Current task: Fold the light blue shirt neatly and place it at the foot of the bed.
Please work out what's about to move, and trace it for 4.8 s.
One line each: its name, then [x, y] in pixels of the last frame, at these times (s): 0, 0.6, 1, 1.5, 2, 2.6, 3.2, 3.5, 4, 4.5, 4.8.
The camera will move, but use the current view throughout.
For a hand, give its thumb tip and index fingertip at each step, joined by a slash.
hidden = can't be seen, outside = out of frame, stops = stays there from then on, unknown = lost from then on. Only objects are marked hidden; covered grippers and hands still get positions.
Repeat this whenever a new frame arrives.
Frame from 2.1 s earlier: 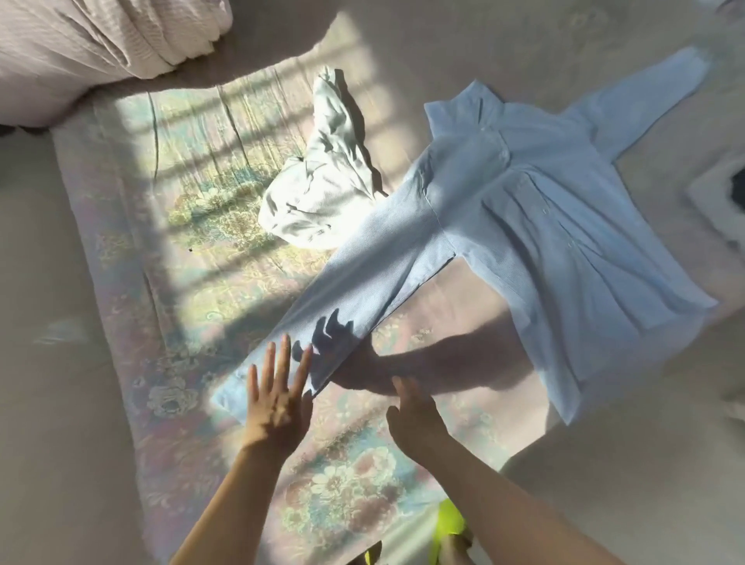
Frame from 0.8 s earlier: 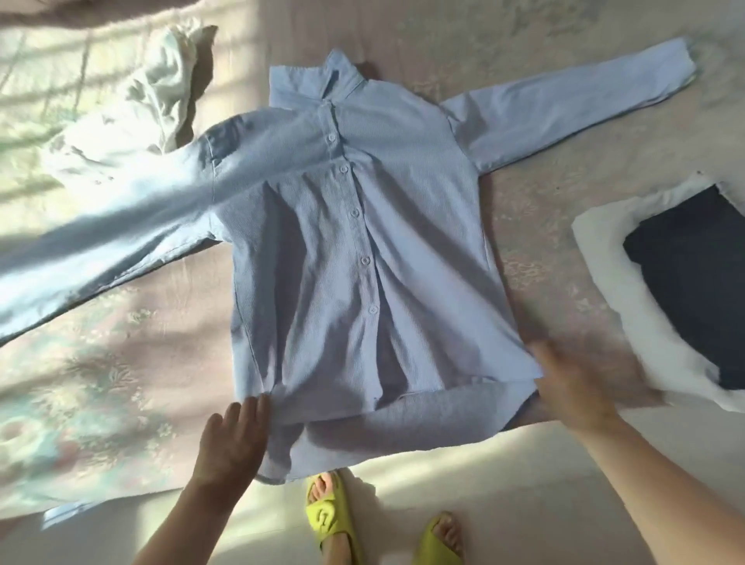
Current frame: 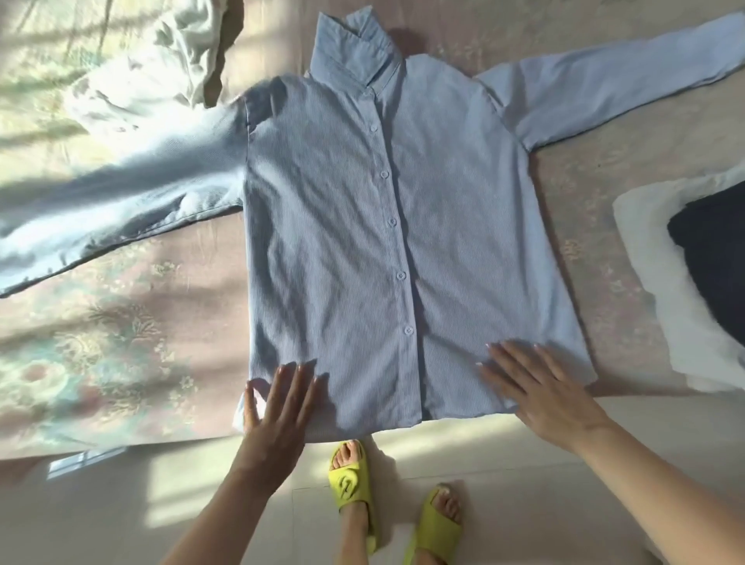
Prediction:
light blue button-up shirt: [398, 247] [398, 246] [394, 247] [396, 244] [396, 244] [236, 157] [341, 154] [400, 224] [402, 228] [402, 233] [393, 198]
left hand: [286, 436]/[316, 383] [266, 378]/[256, 374] [248, 408]/[259, 422] [275, 372]/[268, 325] [248, 301]/[246, 270] outside [225, 115]/[222, 79] [364, 80]/[351, 63] [322, 135]/[301, 111] [295, 113]/[284, 99] [259, 104]/[251, 105]
right hand: [526, 395]/[489, 356] [435, 414]/[405, 368] [428, 420]/[416, 382] [363, 355]/[357, 314] [288, 288]/[297, 257] [184, 234]/[182, 197] [172, 34]/[201, 65] [502, 24]/[499, 39] [538, 68]/[539, 80] [524, 80]/[533, 91] [505, 85]/[509, 96]

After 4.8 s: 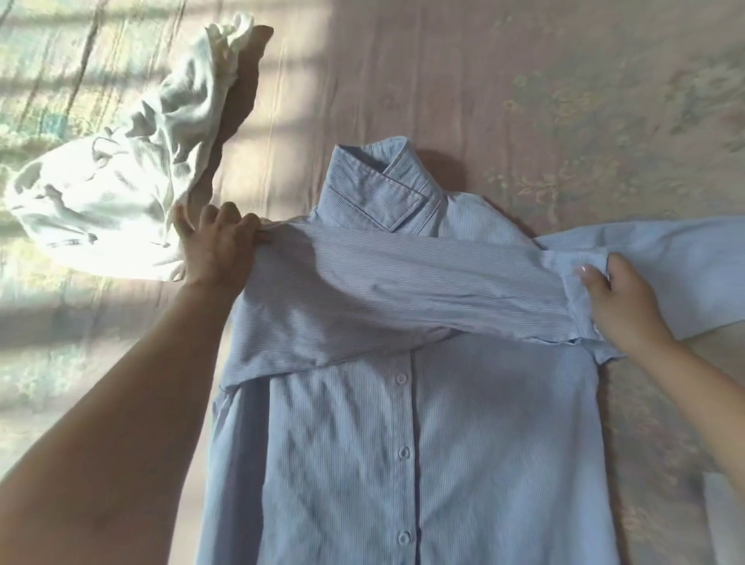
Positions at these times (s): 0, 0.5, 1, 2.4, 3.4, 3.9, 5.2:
light blue button-up shirt: [407, 384] [414, 387] [411, 388] [408, 383] [397, 393] [411, 404] [423, 360]
left hand: [252, 231]/[243, 227] [305, 311]/[276, 259] [210, 379]/[222, 324] [307, 361]/[297, 294] [382, 263]/[387, 265] [418, 304]/[418, 267] [568, 315]/[554, 277]
right hand: [583, 266]/[586, 282] [588, 254]/[592, 269] [551, 223]/[559, 230] [609, 241]/[612, 255] [417, 303]/[424, 290] [477, 306]/[495, 268] outside

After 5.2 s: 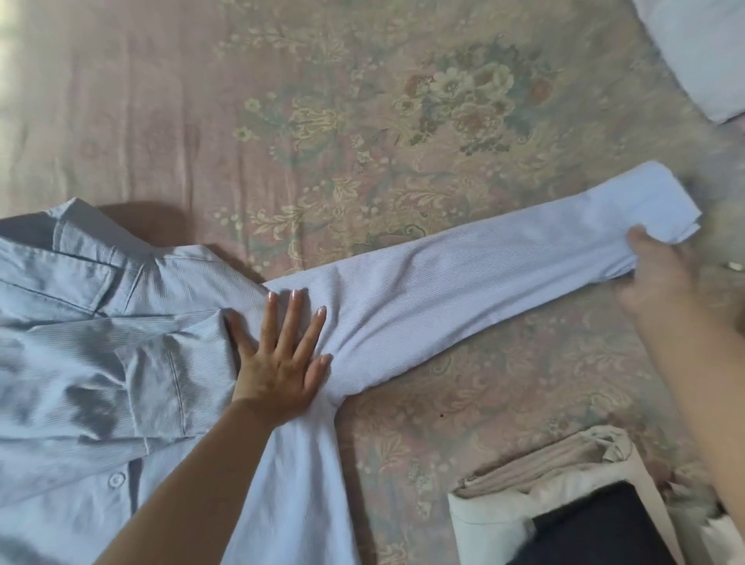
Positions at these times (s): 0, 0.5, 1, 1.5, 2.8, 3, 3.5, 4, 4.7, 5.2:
light blue button-up shirt: [163, 443] outside outside [77, 537] [54, 540] [45, 548] [91, 521] [91, 521] [89, 470] [101, 508]
left hand: [327, 353]/[319, 312] [82, 352]/[161, 311] outside outside outside outside outside outside [10, 287]/[4, 276] [47, 471]/[80, 404]
right hand: [627, 226]/[629, 221] [36, 362]/[89, 302] outside [223, 395]/[246, 342] outside outside [0, 434]/outside [19, 416]/[14, 361] [97, 260]/[106, 247] [109, 448]/[123, 380]

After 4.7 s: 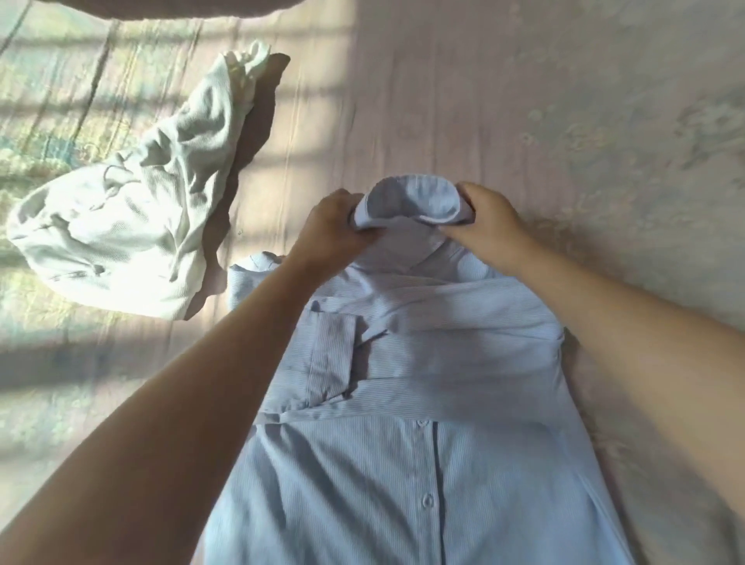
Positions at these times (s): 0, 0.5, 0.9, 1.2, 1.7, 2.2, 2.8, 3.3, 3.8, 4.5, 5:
light blue button-up shirt: [421, 402] [417, 439] [417, 439] [418, 428] [448, 325] [448, 325] [448, 325] [479, 341] [487, 320] [523, 328] [545, 297]
left hand: [380, 232]/[375, 222] [383, 394]/[405, 343] [373, 299]/[362, 248] [375, 307]/[336, 278] [393, 179]/[393, 130] [394, 217]/[398, 177] [264, 310]/[299, 300] [501, 257]/[502, 267] [601, 296]/[610, 298] [558, 94]/outside [440, 169]/[490, 116]
right hand: [439, 223]/[445, 213] [434, 387]/[423, 332] [428, 305]/[434, 267] [462, 308]/[478, 284] [461, 163]/[460, 124] [423, 208]/[427, 169] outside/[313, 515] [614, 527]/outside [676, 453]/[675, 466] [620, 304]/[658, 260] [523, 201]/[504, 192]

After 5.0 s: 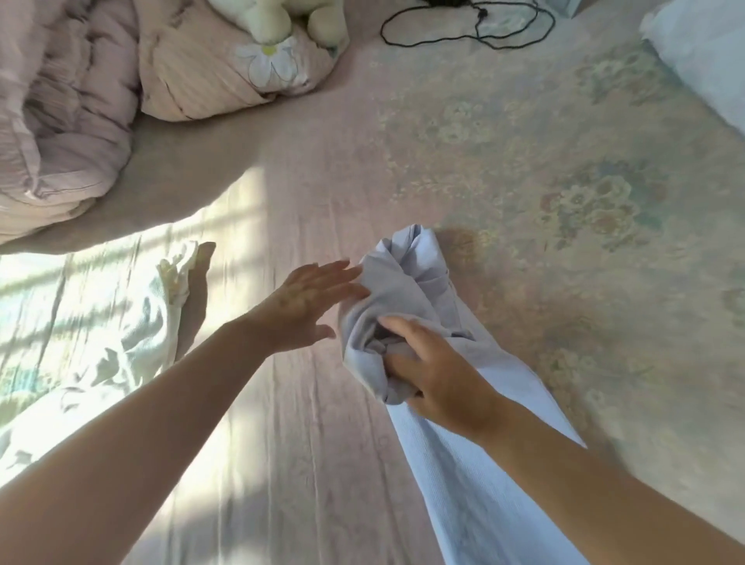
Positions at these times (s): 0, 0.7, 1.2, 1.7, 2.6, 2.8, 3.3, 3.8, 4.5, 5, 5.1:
light blue button-up shirt: [466, 408] [455, 376] [426, 357] [425, 350] [443, 368] [435, 380] hidden hidden hidden hidden hidden
left hand: [337, 331]/[363, 282] [366, 235]/[350, 256] [366, 248]/[355, 266] [397, 309]/[386, 278] [393, 298]/[373, 265] [347, 297]/[300, 290] unknown
right hand: [392, 365]/[378, 356] [421, 241]/[426, 260] [432, 248]/[440, 255] [405, 310]/[416, 270] [400, 277]/[398, 276] [416, 294]/[402, 274] unknown

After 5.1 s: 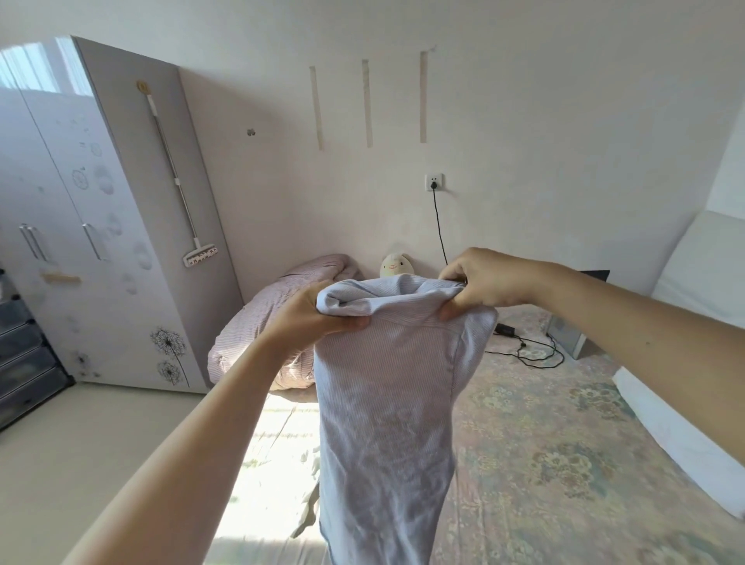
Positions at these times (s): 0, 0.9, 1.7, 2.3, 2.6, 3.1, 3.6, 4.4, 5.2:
light blue button-up shirt: [390, 408] [383, 408] [395, 450] [393, 539] [393, 539] outside [402, 544] outside outside
left hand: [370, 326]/[366, 291] [360, 306]/[356, 292] [369, 490]/[369, 474] outside outside outside outside outside outside
right hand: [439, 320]/[448, 307] [412, 310]/[405, 303] [416, 475]/[411, 475] outside outside outside outside outside outside

